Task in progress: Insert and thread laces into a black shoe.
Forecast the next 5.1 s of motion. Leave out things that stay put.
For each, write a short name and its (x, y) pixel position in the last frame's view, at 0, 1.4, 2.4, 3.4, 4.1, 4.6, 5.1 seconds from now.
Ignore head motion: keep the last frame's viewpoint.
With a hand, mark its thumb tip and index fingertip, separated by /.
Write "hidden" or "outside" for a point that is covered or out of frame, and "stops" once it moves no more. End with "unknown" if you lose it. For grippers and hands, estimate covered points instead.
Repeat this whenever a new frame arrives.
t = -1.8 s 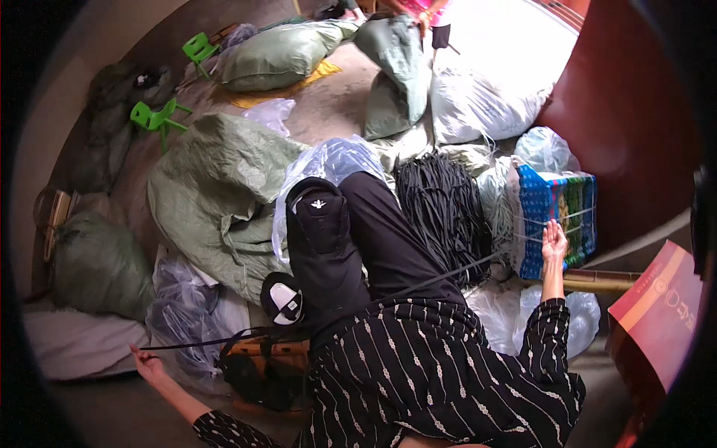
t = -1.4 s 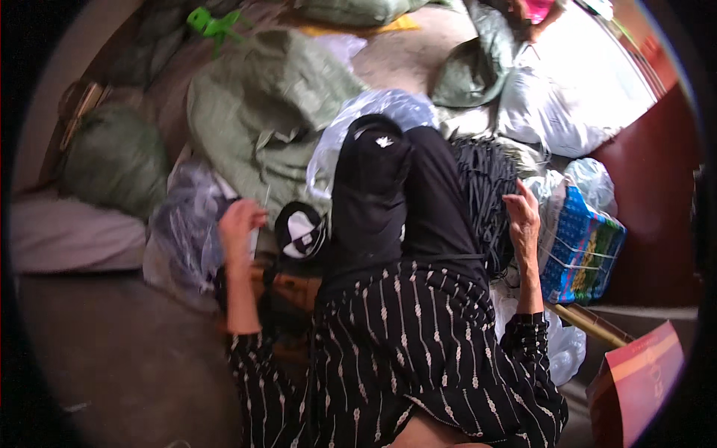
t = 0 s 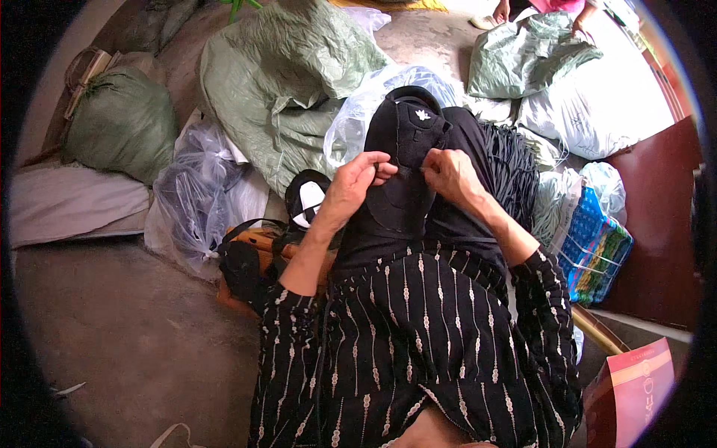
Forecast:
black shoelace: (410, 170) (416, 172) (415, 172) (429, 154) (434, 153) (461, 168) (439, 163)
left hand: (375, 169)/(385, 156) (393, 169)/(391, 168) (396, 178)/(399, 167) (412, 173)/(415, 166) (406, 175)/(406, 170) (401, 171)/(400, 170) (393, 164)/(391, 163)
right hand: (428, 168)/(429, 168) (429, 175)/(431, 175) (433, 185)/(437, 176) (438, 158)/(437, 162) (475, 129)/(464, 135) (592, 158)/(593, 165) (479, 162)/(469, 152)

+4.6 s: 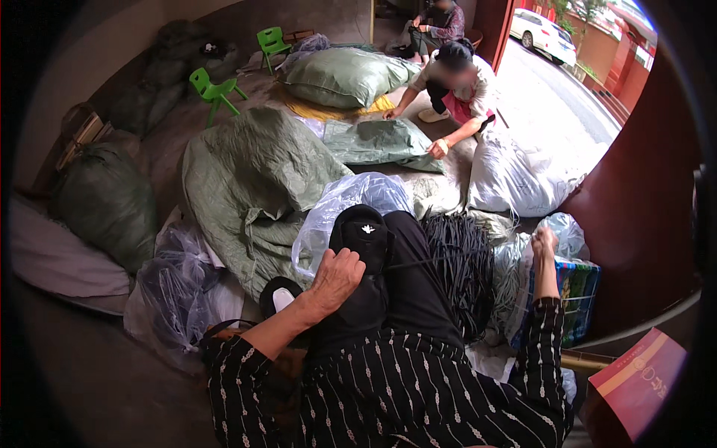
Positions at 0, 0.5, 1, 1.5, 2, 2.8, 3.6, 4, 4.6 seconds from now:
black shoelace: (409, 263) (390, 263) (377, 271) (353, 252) (414, 230) (377, 270) (366, 218) (350, 229) (331, 243)
left hand: (354, 274)/(353, 273) (347, 269)/(345, 268) (364, 236)/(360, 235) (363, 220)/(363, 219) (354, 265)/(359, 253) (361, 302)/(357, 300) (358, 306)/(366, 295) (334, 243)/(337, 238) (270, 199)/(283, 190)
right hand: (534, 217)/(536, 223) (421, 255)/(411, 249) (362, 293)/(352, 291) (367, 224)/(357, 230) (536, 157)/(531, 142) (396, 256)/(395, 266) (415, 107)/(398, 114) unknown

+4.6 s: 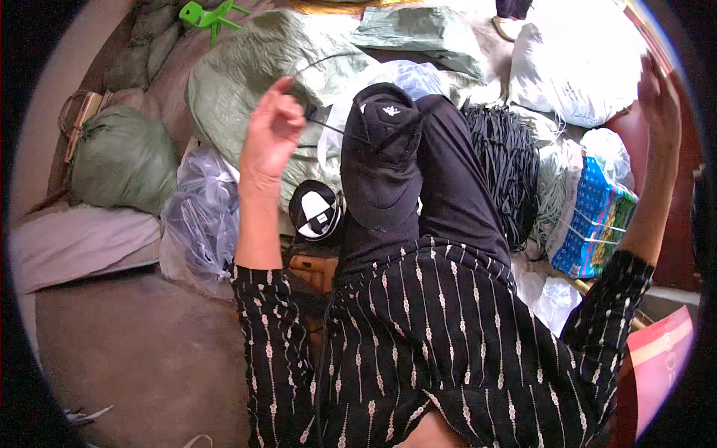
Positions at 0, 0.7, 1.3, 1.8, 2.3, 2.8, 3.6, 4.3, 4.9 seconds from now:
black shoe upper with white logo: (383, 157) (403, 159) (427, 150) (398, 167) (387, 158) (387, 158) (400, 157) stops
black shoelace: (353, 137) (409, 157) (409, 157) (409, 157) (389, 154) (361, 160) (398, 164) (389, 165) (399, 161)
left hand: (273, 97)/(289, 83) (389, 128)/(371, 107) (383, 150)/(390, 114) (357, 122)/(362, 119) (175, 156)/(180, 151) (135, 203)/(138, 198) (389, 168)/(384, 164) (374, 154)/(372, 156) (379, 152)/(381, 151)

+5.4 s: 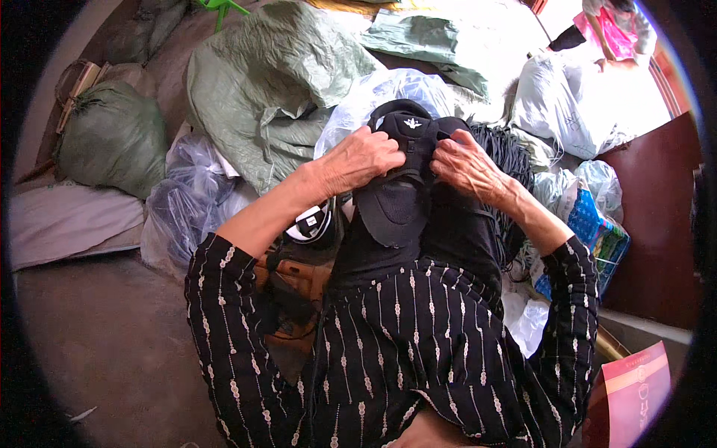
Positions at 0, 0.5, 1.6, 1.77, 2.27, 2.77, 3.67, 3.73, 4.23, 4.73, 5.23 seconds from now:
black shoelace: (408, 177) (411, 176) (434, 159) (463, 151) (425, 159) (442, 132) (411, 167) (409, 168) (420, 155) (499, 129) (504, 115)
left hand: (386, 167)/(386, 165) (394, 172)/(391, 171) (417, 174)/(428, 163) (418, 172)/(432, 162) (389, 194)/(400, 183) (441, 189)/(436, 170) (389, 159)/(377, 153) (393, 154)/(382, 154) (399, 167)/(400, 149) (386, 169)/(397, 147) (407, 101)/(418, 88)
right hand: (439, 178)/(439, 170) (434, 176)/(436, 171) (474, 117)/(468, 124) (608, 100)/(606, 99) (456, 151)/(456, 157) (474, 80)/(467, 82) (449, 149)/(446, 145) (437, 153)/(435, 150) (468, 133)/(458, 135) unknown

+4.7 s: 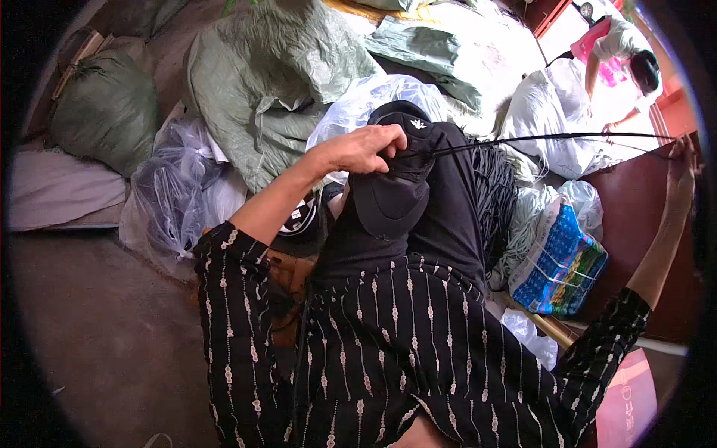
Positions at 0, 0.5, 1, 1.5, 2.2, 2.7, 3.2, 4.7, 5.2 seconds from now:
black shoelace: (493, 142) (499, 130) (371, 152) (382, 162) (410, 171) (409, 171) (410, 169) (408, 176) (406, 173)
left hand: (385, 168)/(399, 148) (420, 104)/(431, 93) (188, 103)/(194, 97) (206, 121)/(202, 105) (387, 158)/(384, 154) (377, 149)/(375, 146) (387, 145)/(383, 143) (389, 162)/(391, 158) (384, 159)/(390, 157)

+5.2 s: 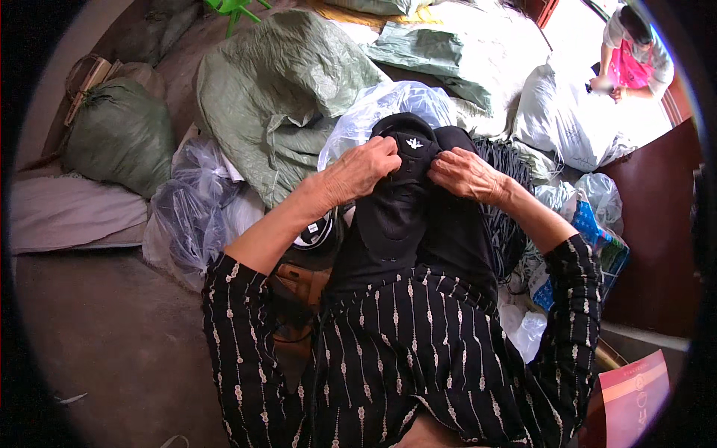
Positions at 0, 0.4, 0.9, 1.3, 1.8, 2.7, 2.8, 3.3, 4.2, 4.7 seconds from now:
black shoelace: (408, 183) (408, 183) (409, 176) (444, 147) (457, 159) (426, 173) (425, 176) (416, 176) (439, 180) (439, 155)
left hand: (383, 170)/(389, 168) (403, 181)/(405, 173) (407, 185)/(413, 177) (411, 190)/(413, 179) (419, 183)/(423, 180) (404, 200)/(401, 143) (407, 200)/(401, 142) (387, 181)/(390, 152) (411, 143)/(407, 154) (393, 178)/(403, 155)
right hand: (443, 187)/(435, 175) (436, 184)/(433, 176) (421, 180)/(421, 176) (472, 106)/(466, 116) (480, 105)/(471, 108) (463, 164)/(457, 169) (447, 171)/(442, 178) (466, 131)/(456, 129) (483, 172)/(476, 167) (499, 136)/(493, 132)

